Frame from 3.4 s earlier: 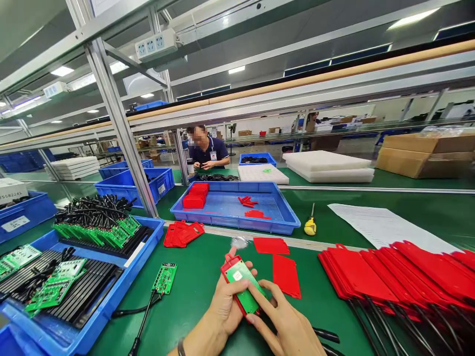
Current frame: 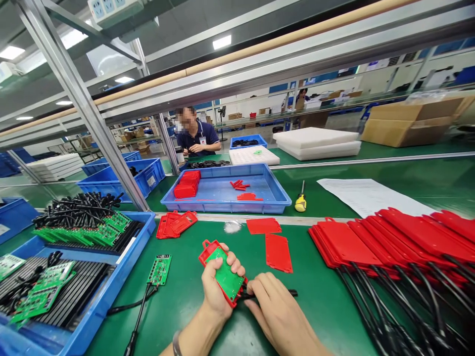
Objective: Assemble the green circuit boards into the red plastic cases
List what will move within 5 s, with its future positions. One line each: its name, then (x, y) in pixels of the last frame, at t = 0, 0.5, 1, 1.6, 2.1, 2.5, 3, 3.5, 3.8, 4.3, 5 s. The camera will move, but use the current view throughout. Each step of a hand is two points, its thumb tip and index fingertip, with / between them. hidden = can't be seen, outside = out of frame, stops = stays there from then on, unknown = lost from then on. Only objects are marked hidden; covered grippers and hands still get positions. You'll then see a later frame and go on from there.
green circuit board with cables: (225, 274) (225, 277) (224, 275) (225, 282) (222, 275) (225, 277) (222, 276) (221, 276) (235, 284) (249, 261) (259, 267)
red plastic case with loop: (222, 271) (221, 273) (221, 272) (222, 278) (219, 272) (222, 275) (220, 274) (218, 274) (233, 281) (248, 259) (259, 265)
left hand: (222, 257)/(224, 250) (221, 261)/(223, 252) (217, 263)/(219, 253) (227, 277)/(229, 260) (217, 259)/(220, 249) (222, 263)/(225, 254) (217, 264)/(221, 253) (218, 267)/(224, 253) (235, 274)/(246, 259) (258, 272)/(257, 268) (263, 280)/(265, 269)
right hand: (247, 297)/(248, 301) (247, 302)/(248, 316) (245, 299)/(246, 315) (235, 296)/(243, 326) (253, 290)/(248, 293) (252, 294)/(251, 304) (245, 289)/(251, 317) (243, 292)/(244, 310) (244, 297)/(243, 296) (252, 274)/(249, 273) (257, 264)/(247, 261)

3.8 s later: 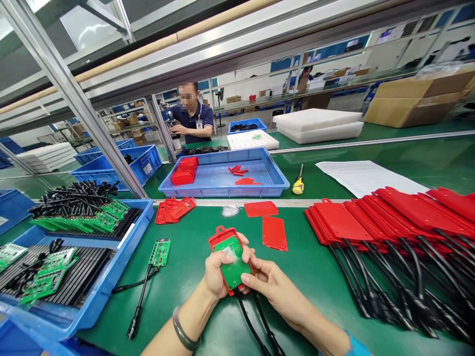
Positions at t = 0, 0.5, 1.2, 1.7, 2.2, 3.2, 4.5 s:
green circuit board with cables: (232, 262) (246, 241) (256, 246) (254, 247) (253, 246) (237, 241) (237, 240)
red plastic case with loop: (231, 259) (245, 239) (256, 244) (254, 245) (253, 244) (236, 239) (236, 240)
left hand: (233, 253)/(243, 239) (255, 250)/(253, 247) (260, 257)/(261, 248) (266, 265)/(260, 250) (262, 264)/(257, 254) (251, 250)/(243, 241) (246, 245)/(244, 240)
right hand: (241, 273)/(240, 272) (249, 253)/(246, 252) (254, 243)/(244, 241) (252, 247)/(245, 243) (248, 248)/(244, 245) (249, 255)/(238, 244) (284, 253)/(276, 243)

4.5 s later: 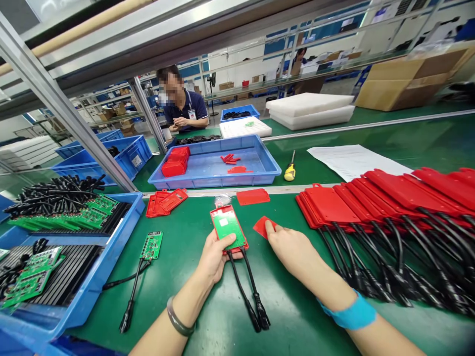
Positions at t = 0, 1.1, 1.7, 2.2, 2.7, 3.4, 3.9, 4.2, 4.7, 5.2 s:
green circuit board with cables: (229, 229) (238, 233) (233, 235) (239, 232) (238, 232) (253, 227) (256, 226) (261, 223) (261, 225) (220, 212)
red plastic case with loop: (228, 229) (237, 232) (232, 231) (238, 231) (238, 231) (253, 226) (256, 225) (262, 222) (262, 224) (220, 211)
flat red plastic lid: (266, 228) (264, 220) (251, 233) (262, 225) (264, 224) (261, 253) (261, 253) (261, 253) (261, 253) (255, 234)
left hand: (237, 234)/(236, 229) (255, 259)/(243, 226) (250, 268)/(246, 225) (243, 236)/(243, 226) (245, 238)/(240, 226) (252, 242)/(244, 238) (255, 244)/(245, 238) (249, 242)/(241, 236) (252, 246)/(238, 227) (225, 224)/(225, 221)
right hand: (275, 238)/(268, 229) (273, 216)/(272, 218) (257, 226)/(255, 220) (268, 218)/(264, 213) (270, 215)/(268, 214) (251, 229)/(244, 220) (253, 228)/(251, 221) (259, 223)/(257, 218) (258, 226)/(254, 217) (248, 240)/(264, 221)

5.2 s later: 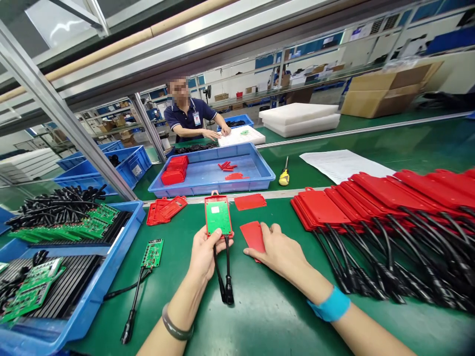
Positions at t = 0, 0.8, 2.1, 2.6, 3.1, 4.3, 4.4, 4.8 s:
green circuit board with cables: (218, 218) (229, 234) hidden hidden hidden hidden hidden hidden
red plastic case with loop: (218, 217) (241, 236) (254, 260) (240, 248) (242, 255) (237, 240) (232, 241) (230, 248)
flat red plastic lid: (254, 238) (244, 233) (253, 255) (241, 244) (241, 252) (238, 238) (233, 239) (231, 245)
left hand: (223, 228)/(224, 226) (227, 231)/(244, 231) (254, 271)/(271, 261) (242, 248)/(242, 246) (253, 254)/(250, 254) (251, 272)/(250, 246) (232, 245)/(216, 209) (225, 232)/(226, 226)
right hand: (247, 244)/(262, 225) (251, 231)/(250, 219) (248, 238)/(245, 248) (252, 253)/(244, 234) (253, 244)/(253, 251) (248, 238)/(236, 240) (246, 241)/(234, 237) (242, 243)/(231, 240)

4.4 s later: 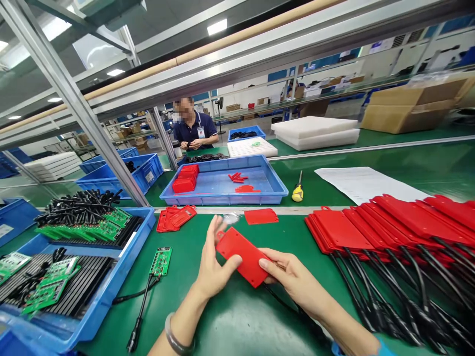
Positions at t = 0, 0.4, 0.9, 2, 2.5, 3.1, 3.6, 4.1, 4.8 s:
red plastic case with loop: (243, 258) (240, 265) (249, 244) hidden hidden hidden hidden hidden hidden
flat red plastic lid: (243, 256) (241, 262) (250, 241) hidden hidden hidden hidden hidden hidden
green circuit board with cables: (161, 261) (161, 261) (161, 261) (161, 261) (161, 261) (219, 250) (246, 243) (256, 232) (238, 250)
red plastic case with loop: (183, 216) (183, 216) (183, 216) (183, 216) (183, 216) (183, 216) (189, 211) (227, 245) (230, 246)
left hand: (242, 262)/(227, 223) (236, 248)/(236, 241) (227, 239)/(231, 233) (238, 251)/(238, 244) (192, 292)/(198, 267) (202, 259)/(201, 238) (197, 214)/(187, 203) (222, 238)/(224, 233) (236, 257)/(229, 227)
right hand: (257, 259)/(244, 254) (253, 260)/(240, 255) (260, 267)/(256, 235) unknown

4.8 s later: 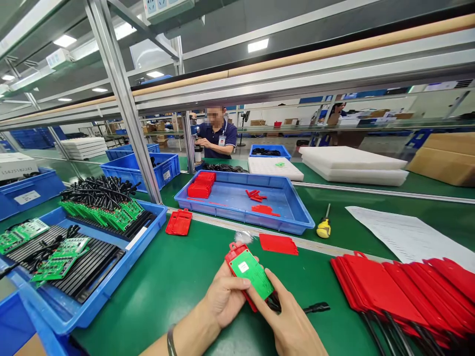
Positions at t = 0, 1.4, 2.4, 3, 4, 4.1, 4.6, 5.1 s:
green circuit board with cables: (252, 276) (250, 298) (230, 280) (232, 282) (233, 283) (230, 284) (234, 285) (246, 293)
red plastic case with loop: (243, 269) (247, 293) (228, 278) (230, 280) (231, 281) (228, 283) (233, 283) (245, 290)
left hand: (251, 285)/(245, 248) (253, 281)/(259, 270) (231, 265)/(229, 255) (231, 266)/(231, 256) (233, 269)/(231, 258) (231, 269)/(228, 259) (239, 271)/(239, 260) (253, 281)/(258, 269)
right hand: (277, 313)/(249, 286) (257, 293)/(243, 282) (250, 310)/(245, 326) (247, 305)/(247, 332) (262, 306)/(261, 310) (261, 305)/(259, 309) (255, 303)/(258, 327) (255, 303)/(255, 312)

